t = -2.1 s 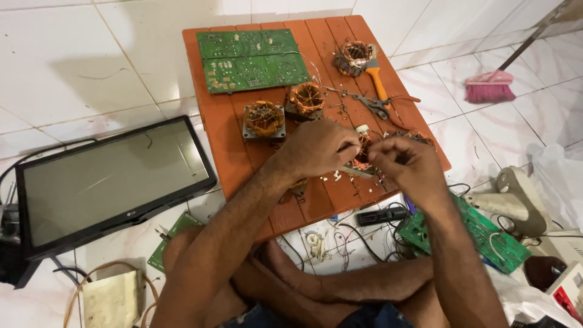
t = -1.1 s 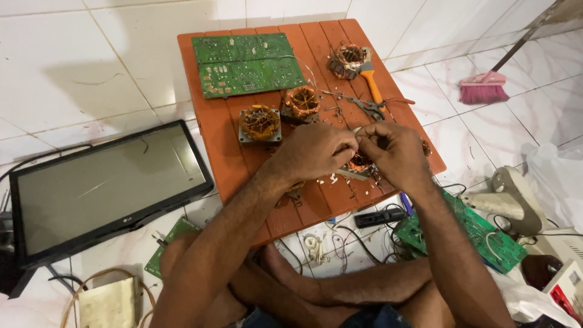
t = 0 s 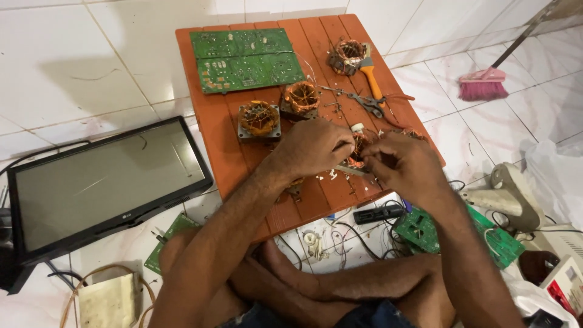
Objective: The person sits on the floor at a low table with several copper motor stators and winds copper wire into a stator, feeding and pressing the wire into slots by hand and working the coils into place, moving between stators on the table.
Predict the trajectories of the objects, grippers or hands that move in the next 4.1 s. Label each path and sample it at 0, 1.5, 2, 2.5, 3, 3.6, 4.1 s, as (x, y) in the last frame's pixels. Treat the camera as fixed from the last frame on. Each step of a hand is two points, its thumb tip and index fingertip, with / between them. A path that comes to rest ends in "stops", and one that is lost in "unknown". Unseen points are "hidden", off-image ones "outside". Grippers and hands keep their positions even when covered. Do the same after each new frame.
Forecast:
left hand: (350, 146)/(344, 151) (357, 145)/(337, 152) (350, 145)/(344, 146) (349, 148)/(333, 153) (345, 145)/(333, 153) (344, 141)/(347, 141) (343, 144)/(349, 138)
right hand: (369, 162)/(368, 155) (367, 165)/(361, 164) (362, 169)/(351, 166) (356, 161)/(364, 171) (361, 157)/(361, 166) (364, 162)/(361, 166) (361, 167)/(361, 175)

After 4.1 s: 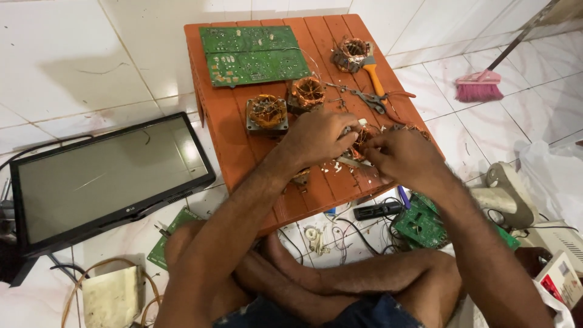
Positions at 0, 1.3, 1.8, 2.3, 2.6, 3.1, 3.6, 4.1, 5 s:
thin copper wire strand: (362, 140) (363, 139) (375, 147) (374, 130) (365, 123) (360, 123) (369, 133) (363, 128) (344, 123)
left hand: (352, 135)/(357, 130) (352, 138)/(356, 135) (351, 138)/(354, 134) (364, 141)/(365, 134) (364, 138)/(365, 132) (361, 140)/(360, 141) (361, 135)/(368, 132) (359, 131)/(360, 128) (334, 122)/(338, 127)
right hand: (370, 157)/(369, 165) (363, 158)/(369, 160) (396, 174)/(393, 173) (379, 134)/(377, 138) (363, 111)/(365, 117) (349, 120)/(356, 126) (397, 164)/(394, 166) (362, 260)/(359, 251) (355, 253)/(356, 252)

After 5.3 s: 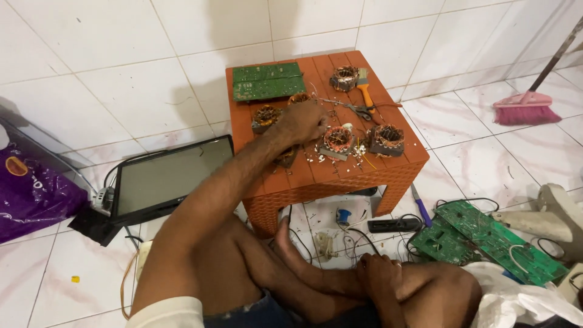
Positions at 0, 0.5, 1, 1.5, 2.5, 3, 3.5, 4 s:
left hand: (319, 125)/(313, 129) (330, 124)/(331, 130) (331, 126)/(333, 125) (326, 124)/(328, 120) (322, 122)/(322, 123) (318, 123)/(319, 124) (322, 135)/(321, 132) (321, 127)/(319, 133)
right hand: (362, 264)/(366, 268) (346, 265)/(354, 270) (333, 283)/(336, 288) (336, 271)/(334, 271) (332, 130)/(331, 123) (341, 129)/(335, 125) (337, 132)/(333, 127) (335, 133)/(330, 127)

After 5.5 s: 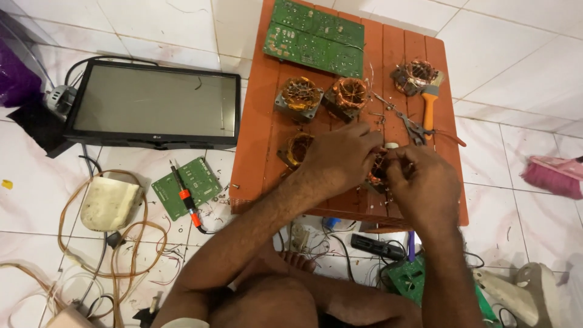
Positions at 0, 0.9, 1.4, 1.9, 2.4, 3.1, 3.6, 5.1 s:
left hand: (372, 153)/(373, 147) (369, 156)/(375, 146) (368, 157)/(371, 146) (366, 149)/(361, 149) (348, 137)/(353, 135) (361, 190)/(364, 194) outside (349, 278)/(374, 272)
right hand: (396, 166)/(391, 162) (391, 160)/(392, 155) (390, 160)/(395, 161) (388, 160)/(394, 163) (391, 148)/(394, 160) (389, 143)/(400, 170) (389, 231)/(384, 245) (280, 273)/(291, 267)

